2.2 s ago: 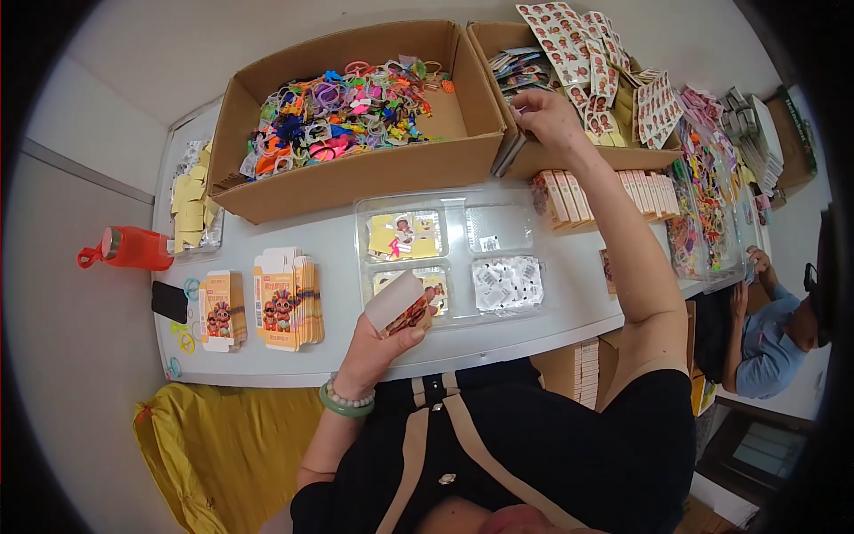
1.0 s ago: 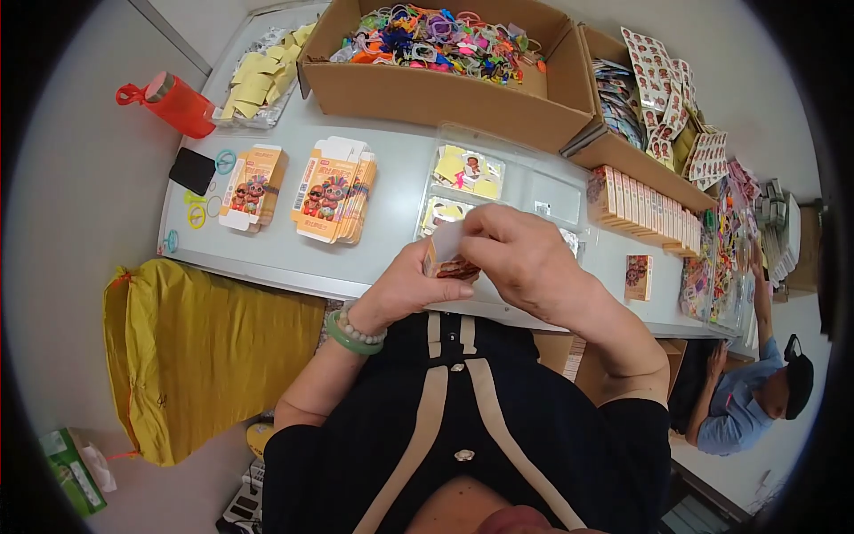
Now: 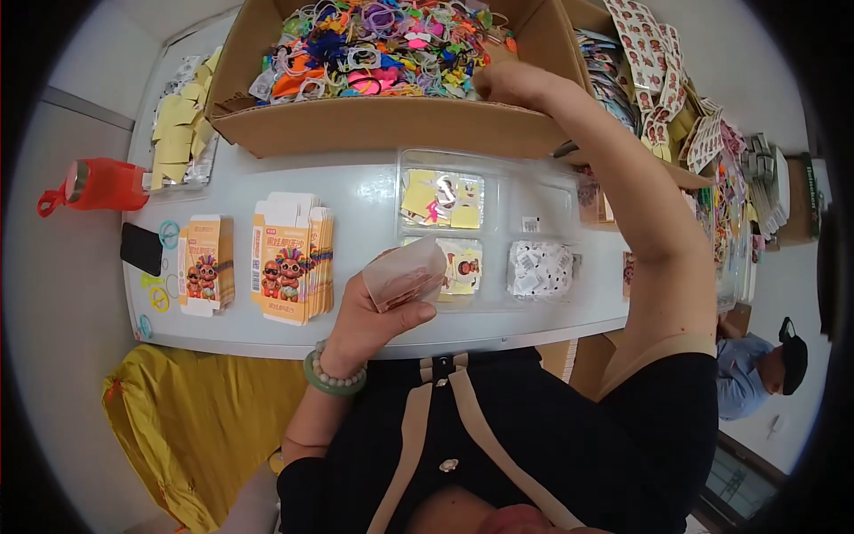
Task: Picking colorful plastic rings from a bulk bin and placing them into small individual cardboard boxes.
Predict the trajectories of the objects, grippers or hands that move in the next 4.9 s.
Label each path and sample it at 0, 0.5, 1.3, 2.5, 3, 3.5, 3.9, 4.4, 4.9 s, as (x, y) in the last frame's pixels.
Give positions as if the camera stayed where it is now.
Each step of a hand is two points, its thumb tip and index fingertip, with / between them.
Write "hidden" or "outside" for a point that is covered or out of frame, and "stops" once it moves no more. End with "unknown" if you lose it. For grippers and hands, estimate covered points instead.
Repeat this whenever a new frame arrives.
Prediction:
small orange printed carton: (406, 278) (417, 300) (412, 290) (440, 338) (460, 357) (446, 339) (468, 340) stops
left hand: (431, 312)/(426, 257) (442, 336)/(431, 278) (434, 321)/(426, 275) (472, 364)/(471, 326) (472, 394)/(482, 343) (462, 379)/(468, 324) (475, 376)/(479, 321) stops
right hand: (490, 102)/(484, 98) (530, 40)/(525, 41) (395, 55)/(398, 47) (469, 347)/(453, 349) (482, 363)/(466, 353) (545, 300)/(546, 287) (523, 278)/(531, 257) (528, 277)/(531, 257) (556, 263)/(556, 261)

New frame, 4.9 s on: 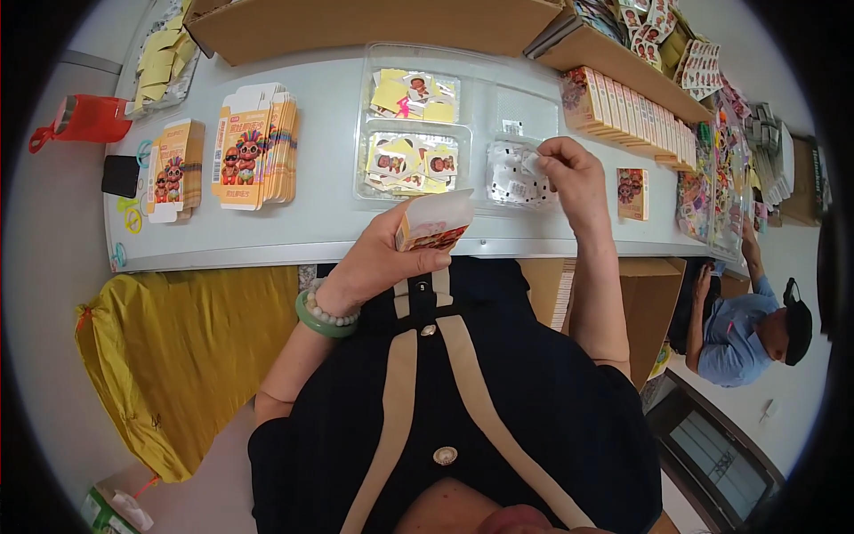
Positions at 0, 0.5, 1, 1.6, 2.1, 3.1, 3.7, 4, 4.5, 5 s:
small orange printed carton: (435, 224) (439, 230) (439, 238) (383, 239) (385, 234) (386, 226) (390, 225) (385, 233) (401, 230) (400, 207)
small white packet: (540, 163) (551, 167) (458, 227) hidden hidden hidden hidden hidden hidden hidden
yellow-backed cartoon sticker: (440, 164) (440, 164) (440, 164) (440, 164) (405, 150) (448, 154) (457, 167) (399, 248) (426, 172) (411, 163)
left hand: (449, 262)/(449, 213) (454, 266)/(453, 221) (456, 274)/(463, 220) (395, 286)/(404, 226) (397, 275)/(405, 224) (405, 255)/(401, 215) (411, 257)/(409, 211) (420, 266)/(423, 211) (418, 261)/(424, 219) (410, 248)/(416, 201)
right hand: (540, 159)/(540, 158) (559, 160)/(563, 159) (473, 225)/(472, 212) (482, 161)/(480, 148) (424, 160)/(413, 142) (462, 158)/(467, 154) (467, 166)/(459, 144) (435, 205)/(409, 197) (454, 168)/(445, 151) (447, 164)/(433, 156)

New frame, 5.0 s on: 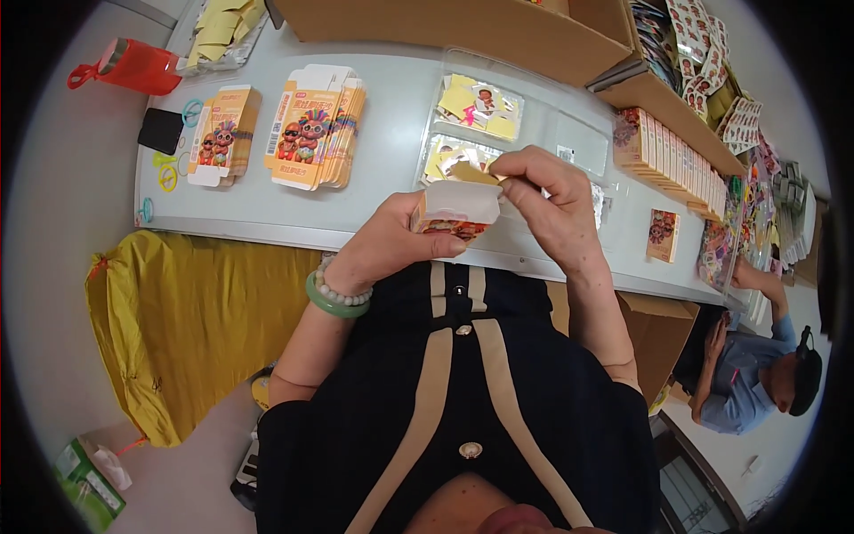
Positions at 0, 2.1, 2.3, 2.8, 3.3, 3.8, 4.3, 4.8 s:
small orange printed carton: (456, 214) (463, 201) (463, 225) (450, 241) (472, 282) (455, 282) stops
yellow-backed cartoon sticker: (476, 174) (550, 197) hidden hidden hidden hidden hidden hidden
left hand: (462, 255)/(471, 211) (473, 249)/(484, 180) (482, 266)/(495, 190) (479, 288)/(496, 222) (474, 311)/(485, 269) (441, 266)/(460, 258) (431, 254)/(453, 252) (444, 262)/(450, 255)
right hand: (510, 182)/(498, 171) (561, 199)/(566, 183) (515, 237)/(508, 229) (488, 262)/(475, 245) (490, 268)/(477, 255) (471, 263)/(450, 247) (463, 274)/(450, 237) (462, 267)/(460, 257)

